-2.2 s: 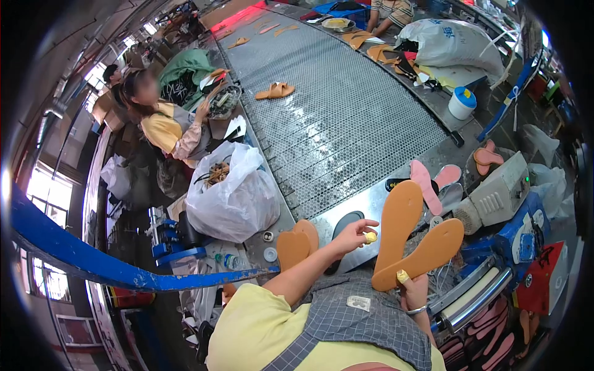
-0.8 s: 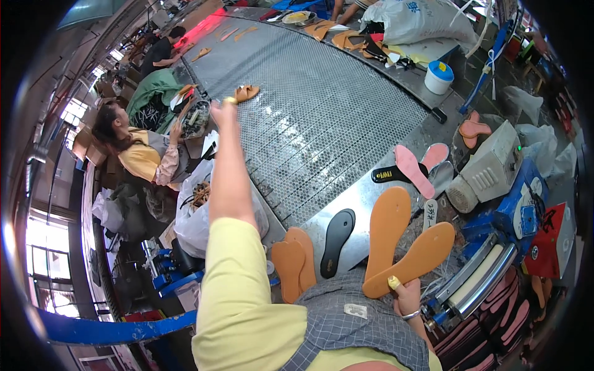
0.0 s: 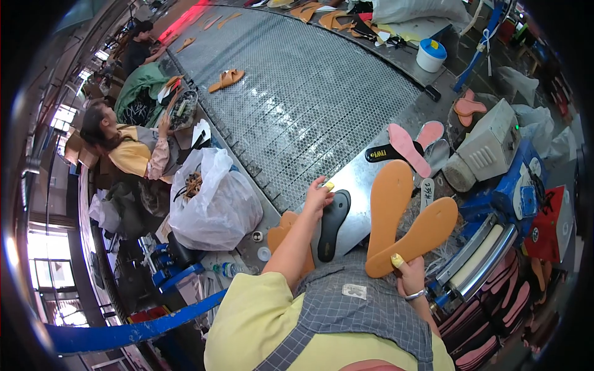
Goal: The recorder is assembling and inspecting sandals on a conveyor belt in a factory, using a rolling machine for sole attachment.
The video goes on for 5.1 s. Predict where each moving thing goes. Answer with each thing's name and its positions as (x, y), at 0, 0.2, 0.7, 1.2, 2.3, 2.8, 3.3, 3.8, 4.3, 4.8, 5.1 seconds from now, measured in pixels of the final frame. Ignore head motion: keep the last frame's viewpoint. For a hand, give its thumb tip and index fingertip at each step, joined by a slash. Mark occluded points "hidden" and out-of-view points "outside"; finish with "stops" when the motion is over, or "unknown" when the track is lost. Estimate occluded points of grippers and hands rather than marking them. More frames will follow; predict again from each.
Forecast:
tan sole with pink underside: (387, 211) (386, 212) (387, 217) (398, 212) (395, 212) (398, 203) (379, 205) (372, 203) (325, 153) (276, 141) (276, 144)
tan sole with pink underside: (417, 237) (417, 237) (418, 240) (425, 241) (422, 240) (424, 238) (423, 238) (408, 223) (388, 167) (366, 148) (367, 138)
left hand: (329, 188)/(324, 178) (319, 189)/(316, 179) (188, 55)/(192, 59) (334, 172)/(333, 160) (285, 128)/(282, 119) (393, 213)/(406, 219) (374, 209)/(389, 213) (373, 221)/(379, 215) (315, 150)/(332, 158) (273, 144)/(284, 140) (271, 149)/(283, 143)
right hand: (394, 257)/(398, 247) (394, 257)/(398, 248) (395, 261)/(399, 251) (402, 259)/(406, 249) (397, 257)/(400, 249) (404, 252)/(407, 238) (406, 253)/(405, 241) (392, 241)/(391, 230) (382, 176)/(379, 169) (366, 154)/(361, 151) (366, 148)/(363, 142)

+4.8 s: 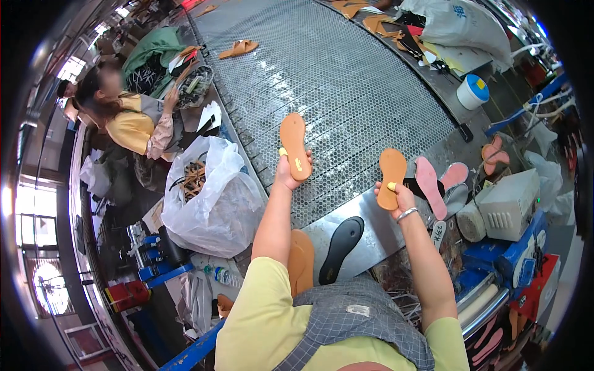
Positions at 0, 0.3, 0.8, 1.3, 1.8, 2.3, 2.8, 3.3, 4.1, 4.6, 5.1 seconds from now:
tan sole with pink underside: (294, 146) (294, 149) (282, 148) (229, 110) (178, 89) (186, 92) (353, 95) (501, 364) (467, 354) (472, 316) (466, 284)
tan sole with pink underside: (391, 178) (395, 168) (388, 165) (386, 159) (385, 200) (409, 263) (472, 349) outside outside (491, 344) (458, 363)
left hand: (290, 149)/(304, 147) (286, 153)/(302, 150) (274, 152)/(290, 148) (228, 119)/(240, 112) (173, 90)/(182, 82) (178, 91)/(186, 84) (311, 99)/(343, 102) (482, 358)/(494, 336) (470, 324)/(486, 298) (458, 302)/(486, 292) (434, 267)/(460, 252)
right hand: (390, 185)/(385, 178) (393, 179)/(390, 170) (388, 174)/(385, 165) (393, 169)/(382, 164) (399, 211)/(381, 208) (412, 289)/(401, 275) (426, 351)/(435, 336) outside/(458, 363) outside/(472, 370) (479, 338)/(479, 333) (451, 361)/(452, 356)

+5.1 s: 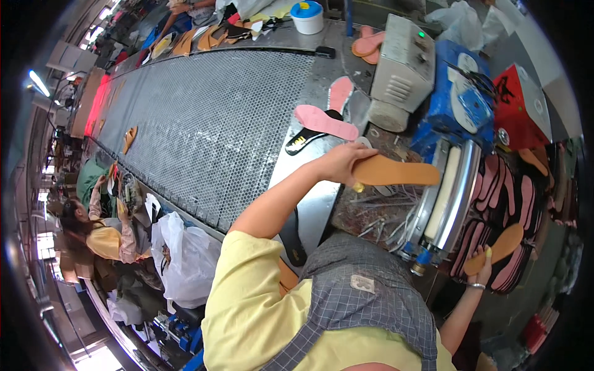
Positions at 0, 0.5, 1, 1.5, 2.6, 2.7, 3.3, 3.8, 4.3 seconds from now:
tan sole with pink underside: (394, 173) (242, 96) (219, 94) stops
tan sole with pink underside: (496, 249) (491, 269) (501, 257) (489, 223) (411, 176) (375, 155) (191, 175) stops
left hand: (357, 184)/(374, 150) (226, 106)/(243, 108) (233, 146)/(230, 148) (273, 142)/(268, 131) (373, 182)/(394, 151) (346, 177)/(353, 146) (187, 192)/(189, 199) (313, 197)/(304, 177) (367, 233)/(352, 214)
right hand: (489, 250)/(487, 244) (482, 273)/(481, 269) (493, 263)/(506, 262) (490, 243)/(503, 223) (480, 241)/(488, 231) (475, 245)/(481, 235) (454, 264)/(457, 261) (446, 265)/(451, 261) (449, 254)/(449, 247)

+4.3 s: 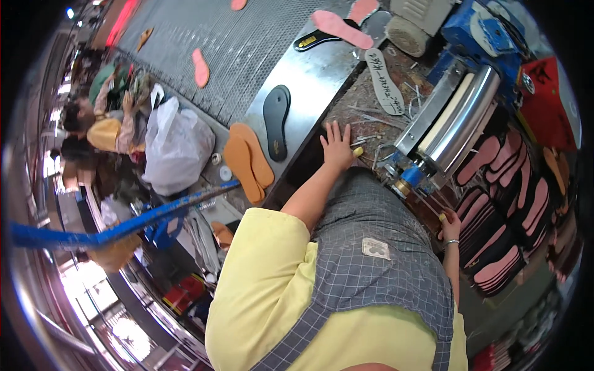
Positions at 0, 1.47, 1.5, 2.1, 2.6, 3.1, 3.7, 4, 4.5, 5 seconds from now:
black sole: (277, 122) (241, 87) (225, 82) (264, 94) (254, 133) (254, 140) (214, 153) (207, 148) (243, 136) (256, 136)
left hand: (359, 152)/(348, 125) (264, 93)/(238, 97) (248, 87)/(228, 91) (290, 112)/(271, 100) (290, 150)/(264, 136) (295, 144)/(270, 139) (258, 148)/(238, 152) (246, 154)/(237, 148) (263, 179)/(247, 171) (262, 183)/(250, 181)
right hand: (442, 217)/(444, 209) (421, 185)/(422, 188) (421, 186)/(422, 188) (423, 198)/(424, 199) (433, 186)/(434, 187) (441, 178)/(441, 177) (443, 195)/(443, 193) (418, 216)/(420, 207) (292, 131)/(295, 126) (302, 130)/(298, 126)

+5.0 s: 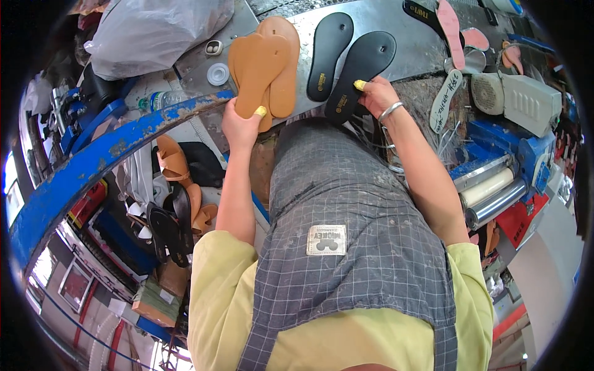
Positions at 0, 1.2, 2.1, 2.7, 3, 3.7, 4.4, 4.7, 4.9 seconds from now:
black sole: (360, 75) (335, 53) stops
stack of tan soles: (253, 74) (258, 71) (246, 82) (250, 82) (247, 85) (250, 78) (265, 116) (239, 150) (237, 154)
stack of tan soles: (283, 67) (287, 68) (302, 67) (315, 68) (332, 58) (368, 45) (345, 40) (336, 47) (323, 54)
left hand: (261, 110)/(242, 99) (266, 104)/(252, 102) (250, 105)/(247, 100) (240, 104)/(243, 97) (239, 110)/(237, 106) (254, 100)/(243, 94) (253, 153)/(247, 141) (237, 180)/(234, 169) (239, 184)/(236, 174)
right hand: (356, 82)/(352, 74) (289, 78)/(306, 62) (308, 75)/(308, 65) (324, 76)/(323, 63) (339, 64)/(338, 54) (383, 44)/(381, 36) (356, 48)/(354, 39) (345, 60)/(343, 49) (333, 69)/(331, 57)

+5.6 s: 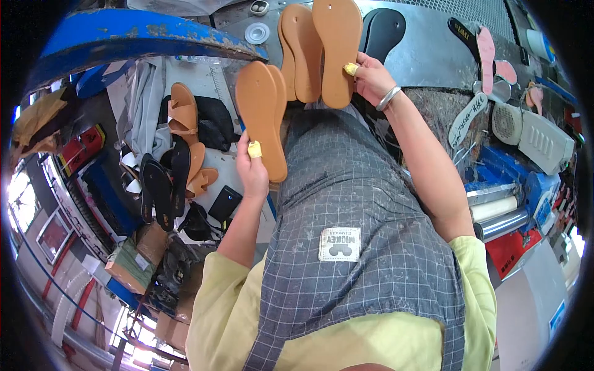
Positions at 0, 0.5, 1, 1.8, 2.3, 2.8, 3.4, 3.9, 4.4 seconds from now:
black sole: (384, 32) (384, 32) (384, 32) (384, 32) (384, 40) (373, 38) (353, 30) (356, 43) (363, 50)
black sole: (367, 30) (367, 30) (367, 30) (367, 30) (362, 42) (363, 41) (349, 32) (353, 44) (361, 51)
stack of tan soles: (262, 119) (313, 88) (313, 89) (285, 85) (283, 93) (292, 87) (301, 46) (299, 63) (299, 63)
stack of tan soles: (338, 48) (355, 71) (364, 82) (350, 95) (318, 49) (307, 54) (296, 37) (275, 62) (275, 62)
tan strapped sandal: (184, 115) (184, 115) (184, 115) (184, 115) (184, 115) (184, 115) (184, 115) (185, 113) (178, 78)
left hand: (255, 143)/(255, 132) (299, 114)/(299, 107) (292, 110)/(307, 104) (278, 118)/(277, 102) (292, 114)/(281, 102) (300, 111)/(289, 96) (306, 65)/(283, 51) (190, 117)/(180, 130) (184, 81)/(179, 78)
right hand: (346, 67)/(336, 55) (348, 89)/(342, 71) (344, 94)/(339, 76) (307, 113)/(310, 110) (361, 64)/(396, 45) (351, 61)/(390, 37) (347, 63)/(375, 31) (355, 69)/(376, 40) (366, 73)/(381, 48)

